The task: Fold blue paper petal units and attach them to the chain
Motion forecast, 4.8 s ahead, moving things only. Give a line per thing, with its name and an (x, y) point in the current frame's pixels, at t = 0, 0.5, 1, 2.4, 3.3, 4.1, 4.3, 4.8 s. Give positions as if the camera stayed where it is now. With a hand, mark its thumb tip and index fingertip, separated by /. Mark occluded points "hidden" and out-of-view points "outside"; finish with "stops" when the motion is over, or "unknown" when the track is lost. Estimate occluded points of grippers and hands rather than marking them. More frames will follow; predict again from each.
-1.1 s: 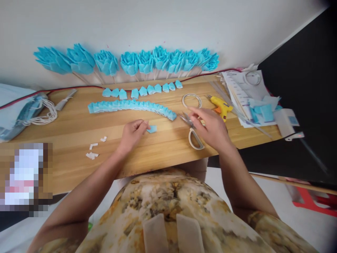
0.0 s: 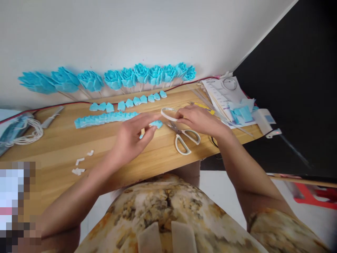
folded blue paper petal: (142, 136) (142, 136) (142, 136) (142, 136) (142, 136) (144, 133) (146, 136) (154, 136)
white tape roll: (171, 114) (158, 112) (143, 114) (165, 114) (174, 110) stops
left hand: (155, 126)/(162, 118) (153, 120)/(152, 124) (134, 117)/(139, 126) (165, 127)/(161, 126) (123, 130)/(126, 130) (142, 139)/(140, 143) (144, 142)/(141, 147) (151, 145)/(150, 141)
right hand: (178, 120)/(178, 120) (186, 137)/(184, 130) (181, 141)/(181, 129) (190, 139)/(189, 131) (147, 140)/(145, 137) (145, 136)/(147, 138) (152, 130)/(146, 129) (152, 132)/(145, 127)

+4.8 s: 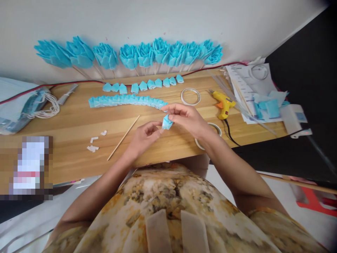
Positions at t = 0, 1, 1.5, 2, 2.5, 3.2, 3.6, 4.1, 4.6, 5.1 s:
folded blue paper petal: (167, 122) (162, 124) (162, 124) (169, 129) (169, 133) (170, 133) (170, 132) (164, 126) (168, 124) (168, 125)
left hand: (166, 131)/(164, 127) (164, 131)/(159, 135) (163, 130)/(160, 135) (170, 135)/(165, 140) (170, 137)/(164, 142) (171, 138)/(165, 143) (171, 137)/(167, 142) (163, 128)/(158, 140) (166, 128)/(163, 138) (168, 129)/(165, 132)
right hand: (168, 117)/(161, 111) (200, 124)/(196, 123) (199, 120)/(198, 121) (182, 131)/(177, 132) (175, 132)/(169, 135) (175, 134)/(169, 138) (175, 134)/(170, 138) (180, 127)/(169, 129) (170, 132)/(164, 113) (170, 131)/(163, 114)

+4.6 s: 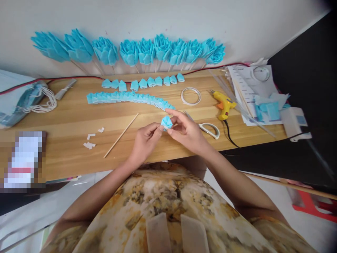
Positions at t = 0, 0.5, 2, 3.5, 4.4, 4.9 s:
yellow hot glue gun: (224, 103) (224, 103) (225, 102) (202, 128) (196, 129) (200, 126)
left hand: (165, 127)/(161, 137) (167, 128)/(164, 131) (163, 126)/(159, 135) (159, 123)/(154, 133) stops
right hand: (168, 131)/(163, 111) (169, 130)/(163, 112) (225, 107)/(226, 113) (199, 133)/(193, 138) (193, 134)/(190, 137) (196, 131)/(196, 116)

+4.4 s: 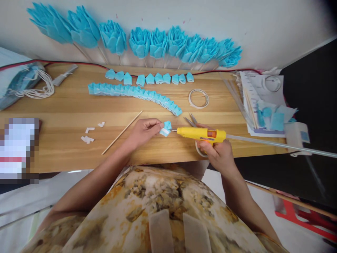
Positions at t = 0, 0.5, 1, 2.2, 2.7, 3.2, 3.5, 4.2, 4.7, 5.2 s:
folded blue paper petal: (166, 129) (166, 128) (167, 126) (183, 135) (186, 124) (180, 117) stops
yellow hot glue gun: (202, 135) (206, 133) (229, 111) (231, 114) stops
left hand: (165, 125)/(160, 134) (165, 124)/(157, 133) (165, 124)/(159, 132) (183, 132)/(177, 140) (170, 117)/(174, 115) (166, 120)/(168, 119) (166, 120)/(169, 120) (170, 119)/(176, 118) (170, 119)/(174, 119) (168, 120)/(172, 118)
right hand: (198, 140)/(195, 142) (202, 137)/(204, 121) (237, 103)/(227, 119) (189, 134)/(187, 130) (195, 123)/(195, 121) (187, 114)/(188, 113) (187, 112)/(187, 111) (186, 113)/(185, 112) (190, 110)/(180, 113) (219, 121)/(210, 114)

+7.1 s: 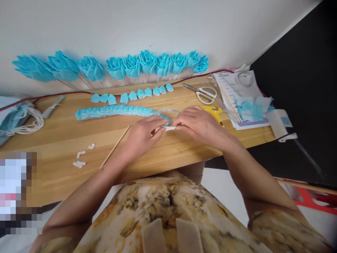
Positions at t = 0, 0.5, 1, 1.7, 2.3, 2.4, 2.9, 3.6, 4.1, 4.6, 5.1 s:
white tape roll: (168, 119) (149, 124) (142, 125) (156, 128) (168, 133) (169, 133) (187, 98) stops
white-handled scissors: (202, 93) (199, 92) (194, 109) (178, 163) (183, 158) (184, 159) (210, 137) (201, 132) stops
small white tape piece: hidden hidden hidden hidden hidden hidden (200, 120) (180, 126) (179, 136) (184, 122) (172, 121)
left hand: (163, 128)/(170, 125) (140, 132)/(144, 135) (132, 133)/(139, 137) (150, 142)/(156, 142) (162, 148)/(164, 150) (162, 143)/(163, 147) (185, 101)/(185, 98) (181, 129)/(175, 131) (180, 138)/(176, 140) (167, 131)/(170, 131) (162, 129)/(164, 129)
right hand: (175, 127)/(173, 128) (204, 96)/(202, 90) unknown

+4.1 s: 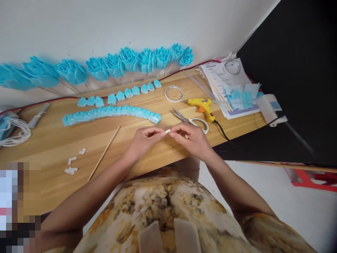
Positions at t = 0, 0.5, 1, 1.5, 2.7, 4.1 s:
folded blue paper petal: (157, 118) (157, 118) (157, 118) (157, 118) (157, 118) (151, 114)
small white tape piece: (167, 131) (172, 117) (161, 117) (159, 119) (160, 118) (151, 115)
left hand: (168, 132)/(165, 136) (156, 128)/(160, 127) (153, 126)/(155, 126) (153, 126)/(155, 125) (155, 123)/(158, 124) (137, 127)/(140, 133)
right hand: (170, 133)/(169, 135) (175, 119)/(174, 123) (164, 117)/(164, 121) (163, 119)/(162, 122) (168, 112)/(167, 116) (154, 111)/(156, 109)

